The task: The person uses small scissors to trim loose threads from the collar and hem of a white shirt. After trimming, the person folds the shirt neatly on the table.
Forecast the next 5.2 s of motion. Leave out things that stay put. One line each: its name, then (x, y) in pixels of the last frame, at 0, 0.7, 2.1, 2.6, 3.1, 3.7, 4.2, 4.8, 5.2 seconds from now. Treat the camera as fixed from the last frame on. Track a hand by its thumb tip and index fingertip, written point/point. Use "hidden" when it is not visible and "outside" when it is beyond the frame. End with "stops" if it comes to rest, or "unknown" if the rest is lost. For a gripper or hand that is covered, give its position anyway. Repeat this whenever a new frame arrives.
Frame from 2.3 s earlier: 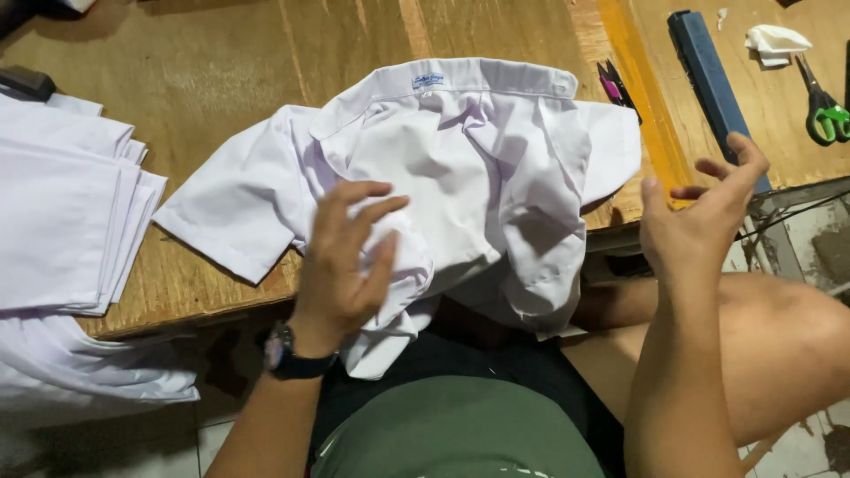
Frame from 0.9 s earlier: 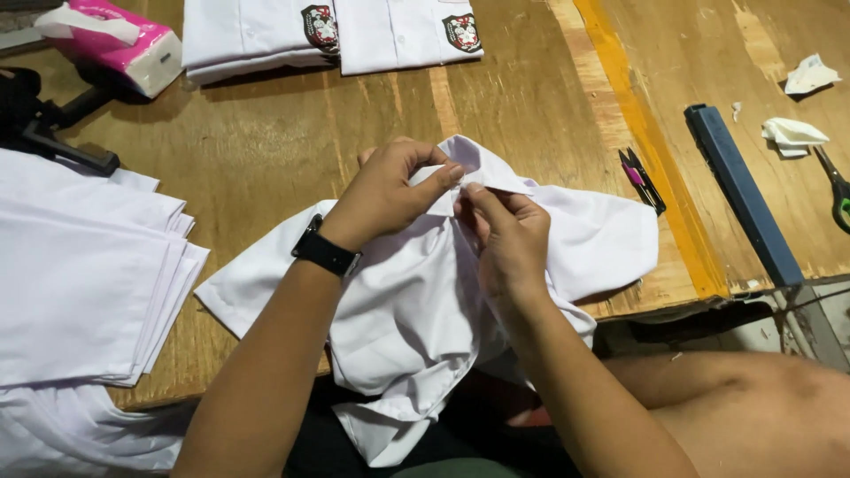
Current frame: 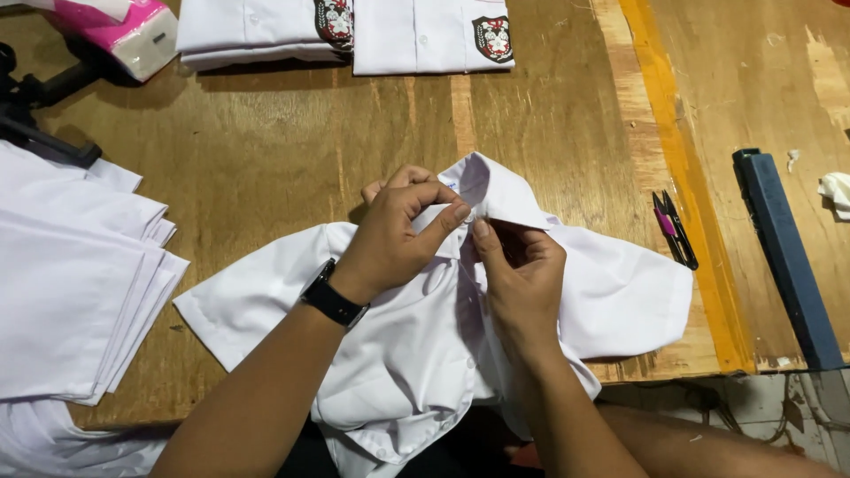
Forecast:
white short-sleeved uniform shirt: (458, 325) (462, 329) (467, 335) (478, 328) stops
left hand: (466, 207)/(462, 218) (470, 208)/(468, 218) (481, 238)/(520, 220) (491, 225)/(499, 218) (482, 227)/(478, 210) (487, 230)/(504, 197) (473, 222)/(474, 213) (478, 227)/(473, 219) (477, 224)/(480, 213)
right hand: (472, 217)/(471, 229) (475, 220)/(474, 226) (492, 240)/(493, 234) (506, 225)/(505, 218) (493, 222)/(500, 221) (491, 225)/(500, 224) (489, 233)/(495, 228) (498, 227)/(501, 220) (499, 225)/(499, 221)

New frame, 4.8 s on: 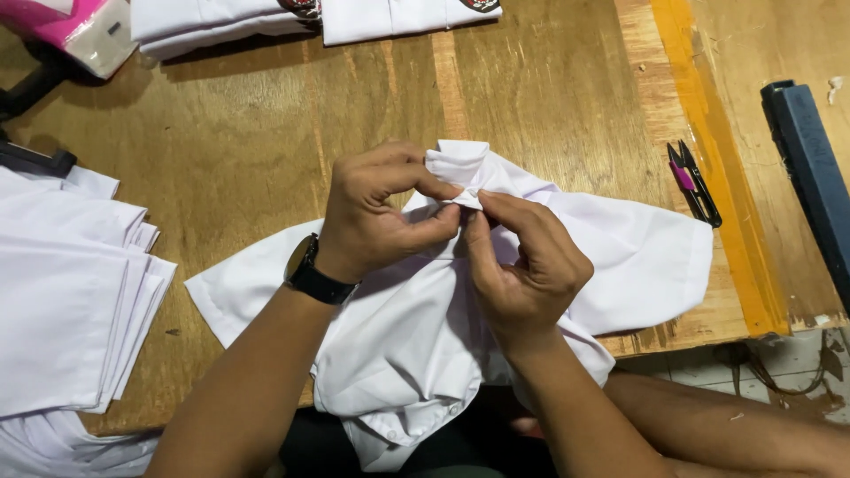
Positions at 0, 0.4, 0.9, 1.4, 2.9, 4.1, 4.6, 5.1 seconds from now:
white short-sleeved uniform shirt: (462, 316) (464, 318) (464, 326) (468, 307) (457, 319) (479, 296) (500, 310) (505, 306)
left hand: (461, 207)/(453, 199) (459, 204)/(461, 192) (466, 193)/(459, 187) (479, 205)/(484, 203) (410, 136)/(391, 153) (474, 143)/(464, 150) (472, 129)/(473, 167) (455, 119)/(436, 170)
right hand: (481, 206)/(484, 197) (483, 203)/(481, 198) (476, 205)/(474, 196) (487, 201)/(490, 204) (518, 135)/(507, 168) (792, 253)/(773, 223) (735, 297)/(753, 235) (818, 254)/outside

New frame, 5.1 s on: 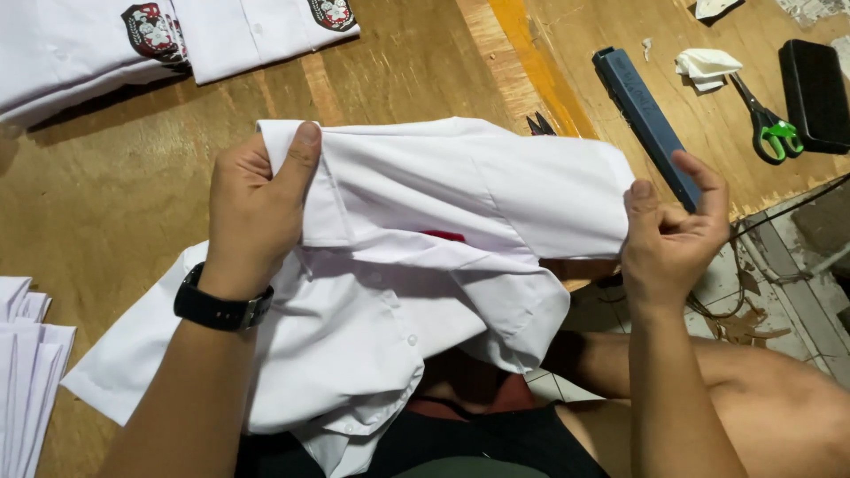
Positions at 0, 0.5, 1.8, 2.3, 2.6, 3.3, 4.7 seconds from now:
white short-sleeved uniform shirt: (398, 285) (400, 294) (345, 321) (348, 313) (388, 318) (361, 235) (352, 293)
left hand: (306, 125)/(302, 174) (310, 111)/(296, 161) (184, 203)/(213, 195) (236, 218)/(221, 206) (262, 210)/(254, 218) (193, 88)/(152, 120) outside
right hand: (641, 181)/(683, 162) (550, 362)/(559, 375) (426, 156)/(417, 137) (369, 144)/(389, 130) (434, 130)/(482, 152) (431, 36)/(461, 38) (386, 445)/(377, 426)

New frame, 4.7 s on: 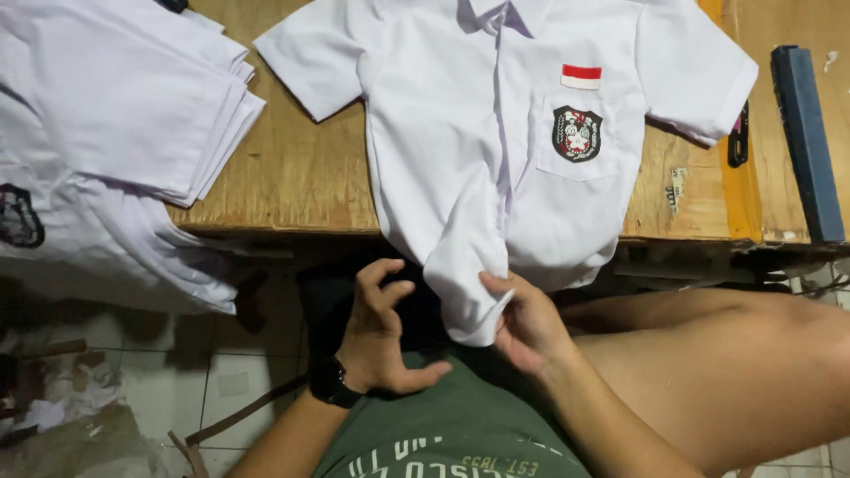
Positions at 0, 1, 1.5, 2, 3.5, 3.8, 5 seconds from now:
white short-sleeved uniform shirt: (502, 139) (502, 163) (484, 156) (494, 151) (508, 148) (520, 148) (499, 162)
left hand: (442, 342)/(400, 277) (375, 346)/(385, 353) (378, 351)/(377, 368) (404, 372)/(368, 353) (518, 226)/(514, 220) (625, 182)/(614, 160) (374, 263)/(363, 273)
right hand: (477, 275)/(469, 263) (507, 287)/(512, 278) (393, 142)/(387, 116) (496, 172)/(495, 145) (634, 340)/(623, 330) (632, 322)/(584, 299) (618, 282)/(619, 279)

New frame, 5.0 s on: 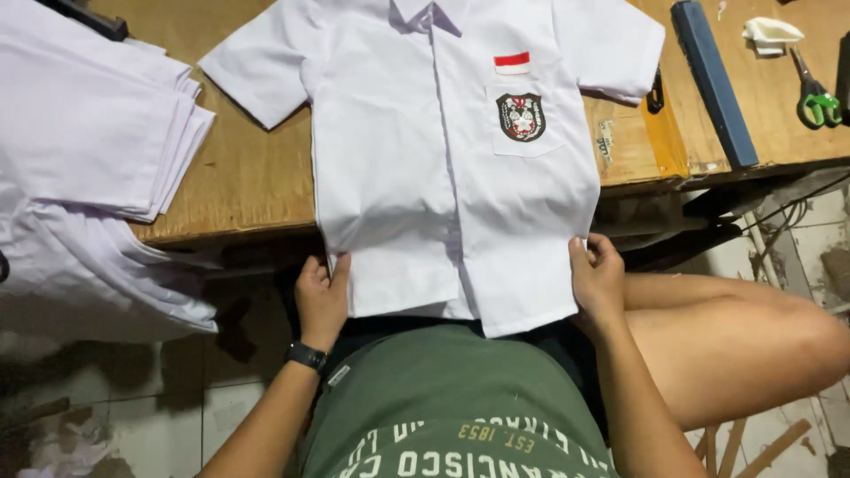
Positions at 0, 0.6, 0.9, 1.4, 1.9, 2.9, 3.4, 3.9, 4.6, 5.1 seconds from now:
white short-sleeved uniform shirt: (449, 146) (439, 138) (440, 124) (447, 135) (443, 132) (452, 122) (455, 109) (456, 100) (453, 90) (457, 90)
black and pink thread snips: (655, 90) (655, 90) (655, 90) (655, 90) (655, 90) (655, 90) (657, 91) (677, 97) (530, 143) (531, 147)
left hand: (347, 258)/(339, 270) (336, 224)/(340, 180) (376, 137)/(362, 98) (386, 247)/(423, 222) (437, 241)/(436, 237) (470, 185)/(475, 166) (484, 176)/(483, 171) (482, 165)/(480, 146) (487, 142)/(483, 128) (489, 143)/(488, 128)
right hand: (576, 239)/(577, 237) (404, 211)/(408, 176) (377, 164)/(386, 121) (476, 244)/(473, 228) (471, 198)/(471, 188) (478, 180)/(485, 178) (632, 106)/(668, 86) (683, 111)/(692, 103) (506, 149)/(507, 134) (506, 150)/(509, 138)

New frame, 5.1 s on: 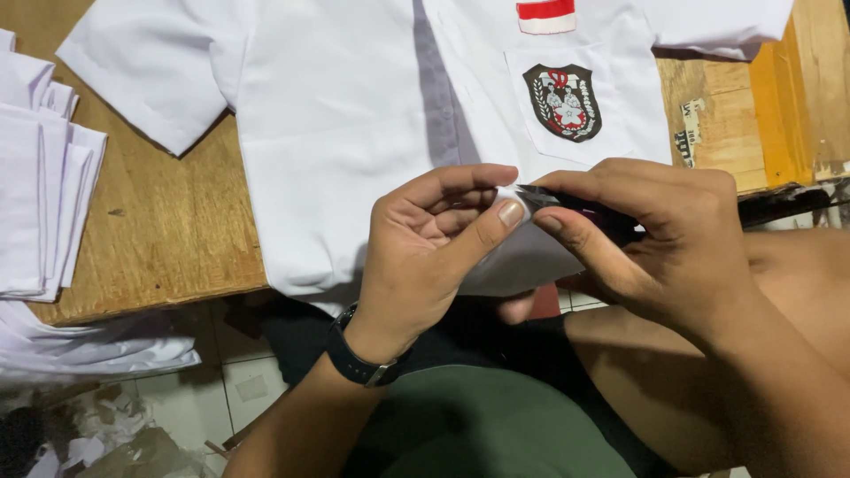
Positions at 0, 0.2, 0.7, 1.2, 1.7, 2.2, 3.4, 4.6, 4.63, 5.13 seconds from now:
white short-sleeved uniform shirt: (458, 119) (459, 122) (458, 122) (459, 127) (446, 123) (437, 127) (434, 101) (441, 102) stops
black and pink thread snips: (584, 212) (582, 211) (580, 212) (596, 172) (805, 82) (525, 209) (585, 84) (601, 134) (596, 127) (726, 87)
left hand: (514, 211)/(511, 177) (516, 211)/(513, 177) (515, 213)/(515, 177) (503, 216)/(499, 190) (482, 213)/(476, 205) (450, 230)/(420, 157) (500, 153)/(502, 143) (505, 168)/(503, 156) (504, 168)/(503, 154) (479, 219)/(463, 185)
right hand: (542, 213)/(546, 186) (541, 214)/(547, 187) (538, 212)/(545, 191) (522, 204)/(518, 171) (749, 56)/(758, 86) (487, 222)/(477, 203) (616, 85)/(553, 121) (577, 155)/(565, 160) (587, 148)/(568, 155) (680, 106)/(682, 110)

